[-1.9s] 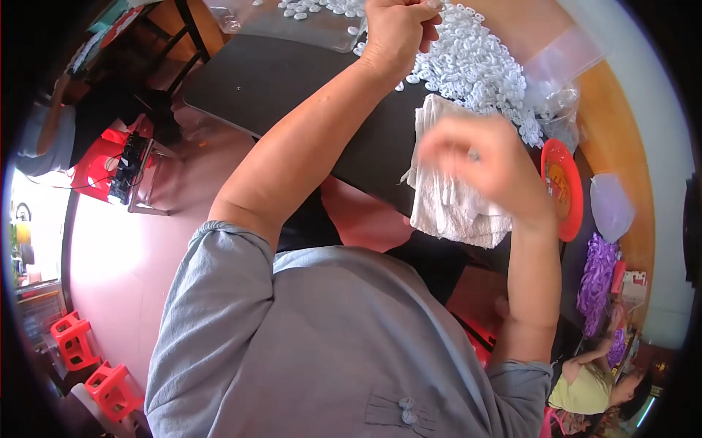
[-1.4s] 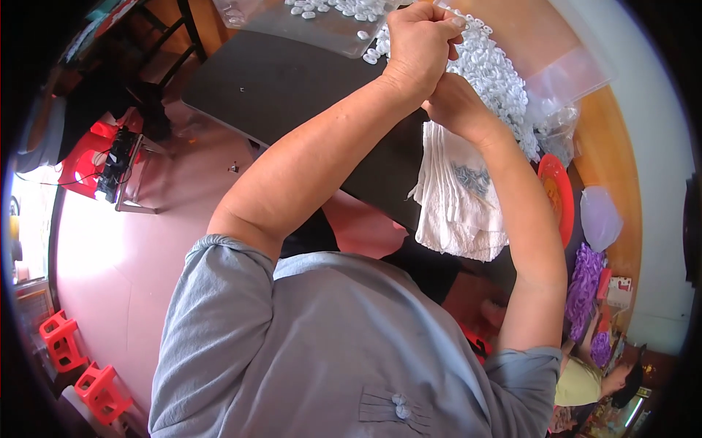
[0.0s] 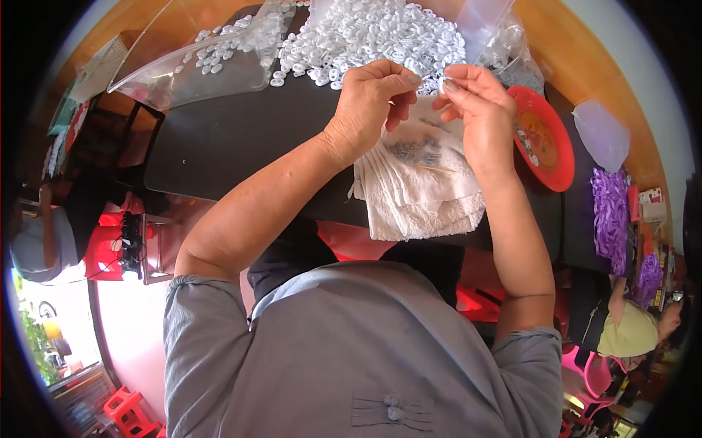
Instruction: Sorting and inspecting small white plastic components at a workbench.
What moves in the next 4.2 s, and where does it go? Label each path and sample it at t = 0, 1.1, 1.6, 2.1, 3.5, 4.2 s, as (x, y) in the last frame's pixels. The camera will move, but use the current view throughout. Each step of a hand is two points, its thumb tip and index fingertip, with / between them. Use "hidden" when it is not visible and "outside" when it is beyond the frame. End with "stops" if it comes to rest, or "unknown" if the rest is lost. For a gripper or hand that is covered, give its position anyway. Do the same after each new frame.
small white plastic part: (421, 81) (415, 85) (419, 82) (423, 82) (434, 106) hidden
white oval plastic shell: (443, 83) (423, 83) (437, 78) (430, 78) (432, 101) hidden
left hand: (415, 78)/(413, 87) (414, 82)/(412, 91) (416, 79)/(414, 88) (420, 79)/(418, 87) (441, 111)/(431, 101) outside
right hand: (452, 83)/(446, 74) (430, 85)/(430, 85) (444, 84)/(439, 68) (439, 83)/(433, 73) (444, 100)/(430, 108) (446, 96)/(441, 97)

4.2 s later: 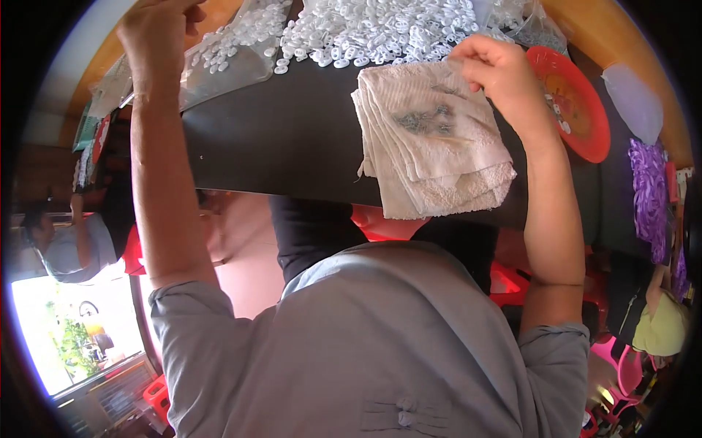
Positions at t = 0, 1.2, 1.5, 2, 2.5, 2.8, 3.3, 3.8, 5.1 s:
small white plastic part: hidden hidden hidden (440, 69) (434, 62) (432, 63) (428, 65) (435, 59) (426, 66)
left hand: outside (408, 55)/(408, 55) (414, 75)/(412, 73) (430, 62)/(430, 72) (420, 54)/(422, 64) (415, 80)/(410, 75) (419, 60)/(422, 64) (425, 55)/(428, 63) (421, 62)/(421, 63)
right hand: (458, 62)/(454, 63) (469, 72)/(461, 66) (462, 72)/(449, 66) (452, 72)/(434, 48) (445, 68)/(443, 63) (447, 70)/(447, 67) (450, 62)/(445, 63) (449, 62)/(447, 61) (435, 64)/(432, 68)

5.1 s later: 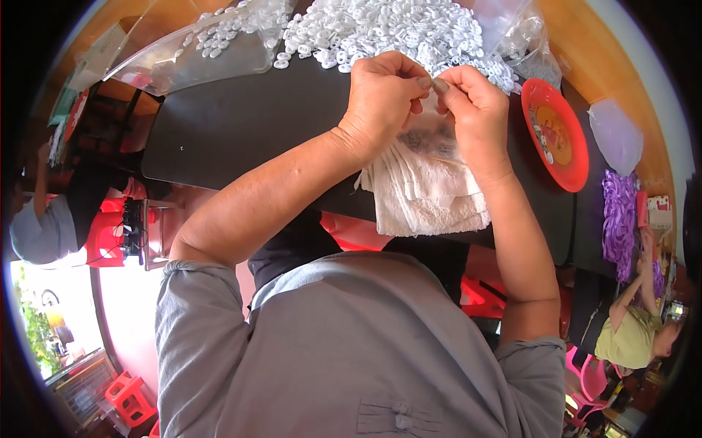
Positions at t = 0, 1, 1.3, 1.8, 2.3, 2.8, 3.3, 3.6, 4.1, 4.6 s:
small white plastic part: (431, 83) (440, 85) (438, 87) (439, 90) (440, 94) (435, 86) (437, 88) (437, 87) (437, 84) (439, 72)
white oval plastic shell: hidden hidden hidden hidden (437, 38) hidden hidden hidden (466, 77) (466, 67)
left hand: (427, 79)/(427, 80) (435, 86)/(430, 90) (435, 87)/(430, 91) (433, 90)/(428, 95) (440, 99)/(431, 103) (435, 88)/(430, 93) (434, 85)/(429, 92) (435, 84)/(429, 92) (434, 82)/(430, 89) (437, 71)/(431, 81)
right hand: (439, 83)/(436, 86) (453, 88)/(450, 86) (448, 86)/(445, 89) (446, 90)/(441, 92) (432, 48)/(433, 41) (449, 66)/(449, 65) (465, 93)/(466, 87) (458, 92)/(460, 87) (469, 80)/(466, 78) (468, 67)/(462, 71)

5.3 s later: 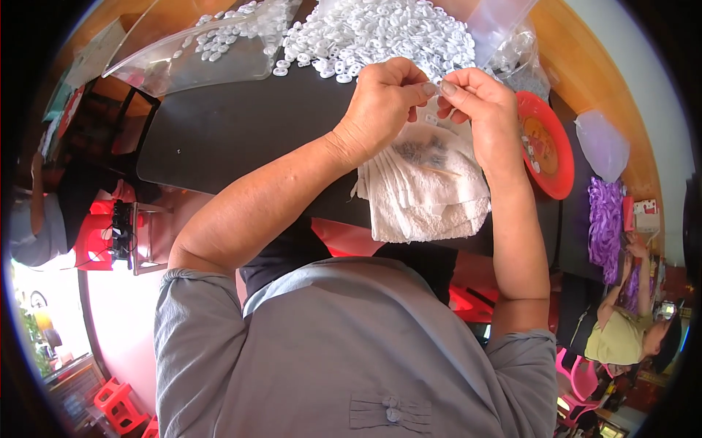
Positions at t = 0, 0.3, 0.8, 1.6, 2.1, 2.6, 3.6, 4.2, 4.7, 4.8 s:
small white plastic part: (433, 88) (447, 95) (446, 101) (447, 102) (442, 115) (441, 112) (439, 90) (439, 83) (444, 87) (445, 88)
white oval plastic shell: (440, 83) (449, 89) (449, 96) (449, 97) (442, 111) (442, 109) (444, 86) (466, 84) (454, 88) (452, 89)
left hand: (432, 88)/(425, 94) (449, 103)/(446, 86) (454, 111)/(450, 93) (458, 118)/(450, 98) (454, 131)/(440, 108) (451, 130)/(435, 106) (435, 88)/(431, 97) (434, 82)/(428, 90) (438, 86)/(433, 91) (438, 85)/(433, 91)
right hand: (447, 85)/(441, 86) (463, 87)/(451, 92) (460, 92)/(447, 104) (459, 93)/(445, 102) (456, 103)/(443, 115) (454, 103)/(434, 106) (450, 87)/(444, 87) (469, 87)/(465, 87) (460, 89)/(456, 89) (459, 89)/(455, 89)

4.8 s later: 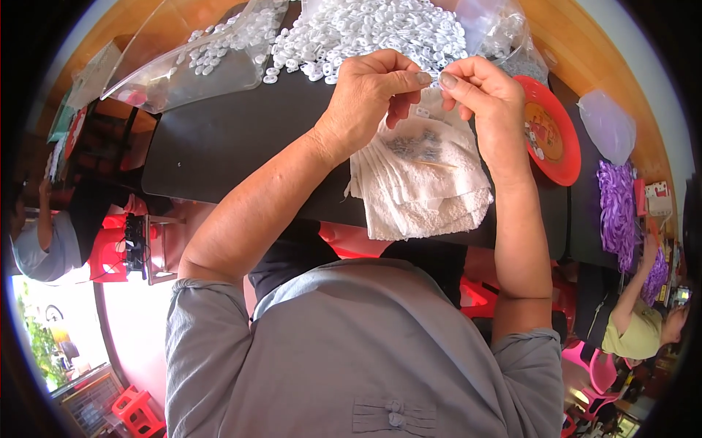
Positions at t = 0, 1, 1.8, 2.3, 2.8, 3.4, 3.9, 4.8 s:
right hand: (445, 77)/(442, 78) (441, 78)/(441, 80) (461, 71)/(450, 58) (455, 76)/(446, 58) (444, 78)/(433, 62) (447, 74)/(439, 75) (441, 74)/(433, 86) (446, 70)/(440, 83)

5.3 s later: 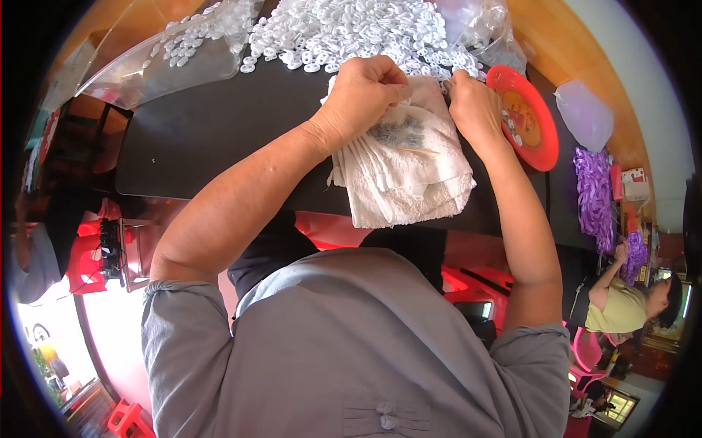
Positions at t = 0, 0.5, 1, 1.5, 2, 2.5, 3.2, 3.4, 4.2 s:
left hand: (405, 89)/(401, 90) (405, 99)/(402, 98) (406, 106)/(401, 102) (399, 102)/(397, 98) (430, 115)/(436, 96) (431, 119)/(429, 98) unknown
right hand: (450, 84)/(459, 86) (457, 97)/(464, 99) (455, 95)/(465, 99) (452, 97)/(458, 100) (448, 98)/(451, 118) (445, 94)/(446, 113) (437, 73)/(433, 85) (421, 81)/(419, 79) (424, 88)/(424, 80)

